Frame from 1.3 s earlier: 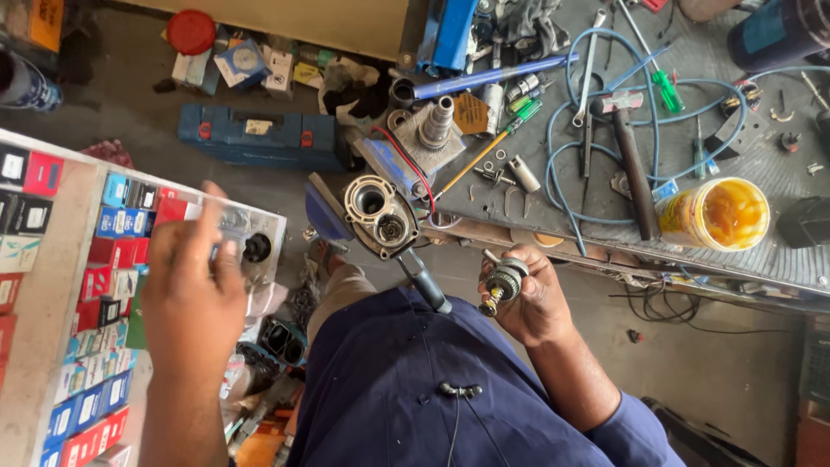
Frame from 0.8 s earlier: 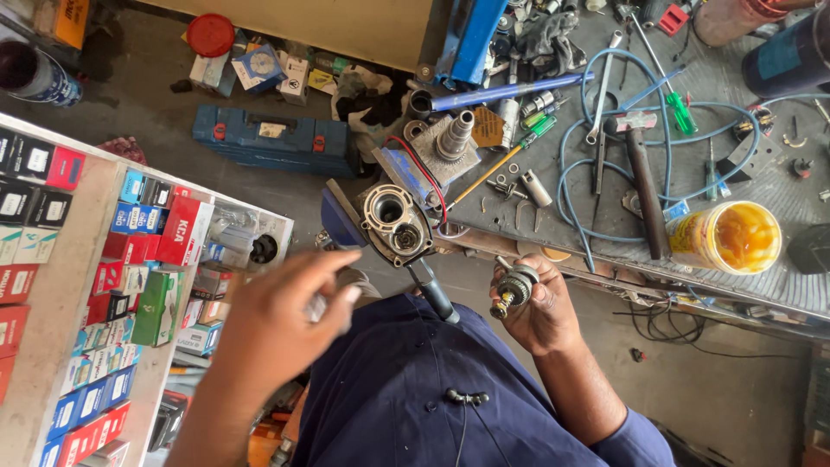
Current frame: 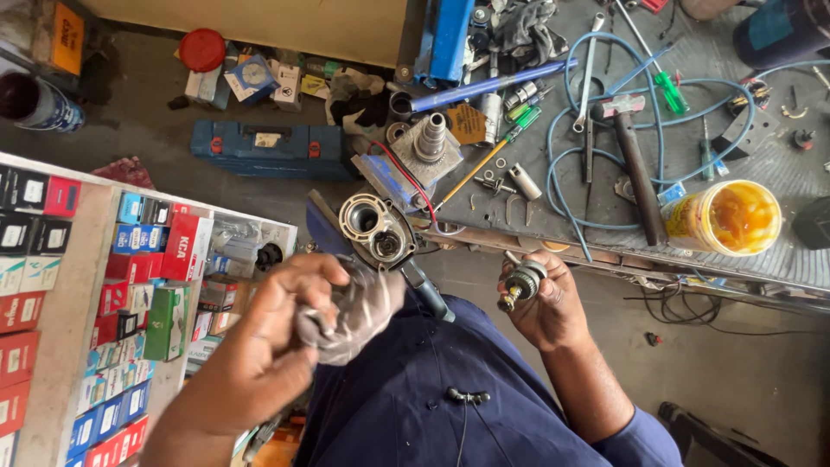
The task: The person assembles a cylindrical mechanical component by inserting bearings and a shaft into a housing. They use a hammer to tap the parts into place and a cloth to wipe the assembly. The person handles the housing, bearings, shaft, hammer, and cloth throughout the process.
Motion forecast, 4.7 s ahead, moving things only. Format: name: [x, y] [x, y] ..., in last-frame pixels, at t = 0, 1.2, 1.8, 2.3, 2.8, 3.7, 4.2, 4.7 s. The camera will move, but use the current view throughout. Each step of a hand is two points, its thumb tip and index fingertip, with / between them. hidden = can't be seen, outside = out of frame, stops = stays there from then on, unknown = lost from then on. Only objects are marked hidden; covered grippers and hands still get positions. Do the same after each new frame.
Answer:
geared metal shaft assembly: [523, 280] [530, 315] [520, 379] [520, 397] [515, 402] [488, 314] [537, 316] [548, 268]
striped grey-brown cloth: [355, 311] [411, 300] [388, 298] [396, 277] [356, 312] [404, 282] [512, 232] [553, 106]
left hand: [317, 343]/[328, 281] [393, 273]/[401, 260] [403, 267]/[396, 261] [403, 242]/[402, 240] [363, 289]/[360, 272] [374, 282]/[391, 262] [490, 240]/[502, 234] [433, 269]/[457, 249]
right hand: [547, 287]/[531, 260] [555, 329]/[546, 298] [540, 398]/[540, 367] [539, 422]/[540, 389] [534, 426]/[536, 394] [508, 335]/[511, 302] [562, 333]/[557, 291] [572, 276]/[563, 262]

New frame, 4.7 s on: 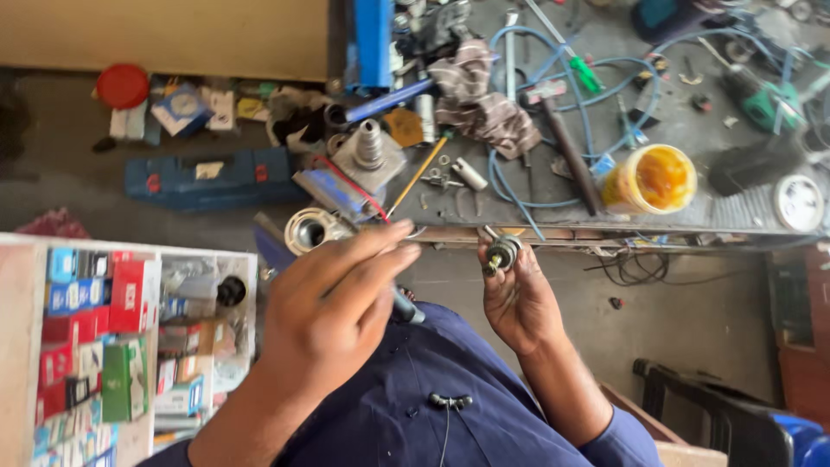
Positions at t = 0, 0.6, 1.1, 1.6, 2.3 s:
geared metal shaft assembly: [501, 253] [396, 231] [380, 253] [386, 254] [362, 268]
left hand: [382, 270]/[400, 247] [268, 318]/[272, 302] [268, 306]/[270, 294] [259, 304]/[256, 292] [241, 260]/[243, 244]
right hand: [523, 256]/[513, 245] [404, 245]/[422, 228] [372, 267]/[393, 260] [380, 266]/[398, 258] [357, 282]/[365, 270]

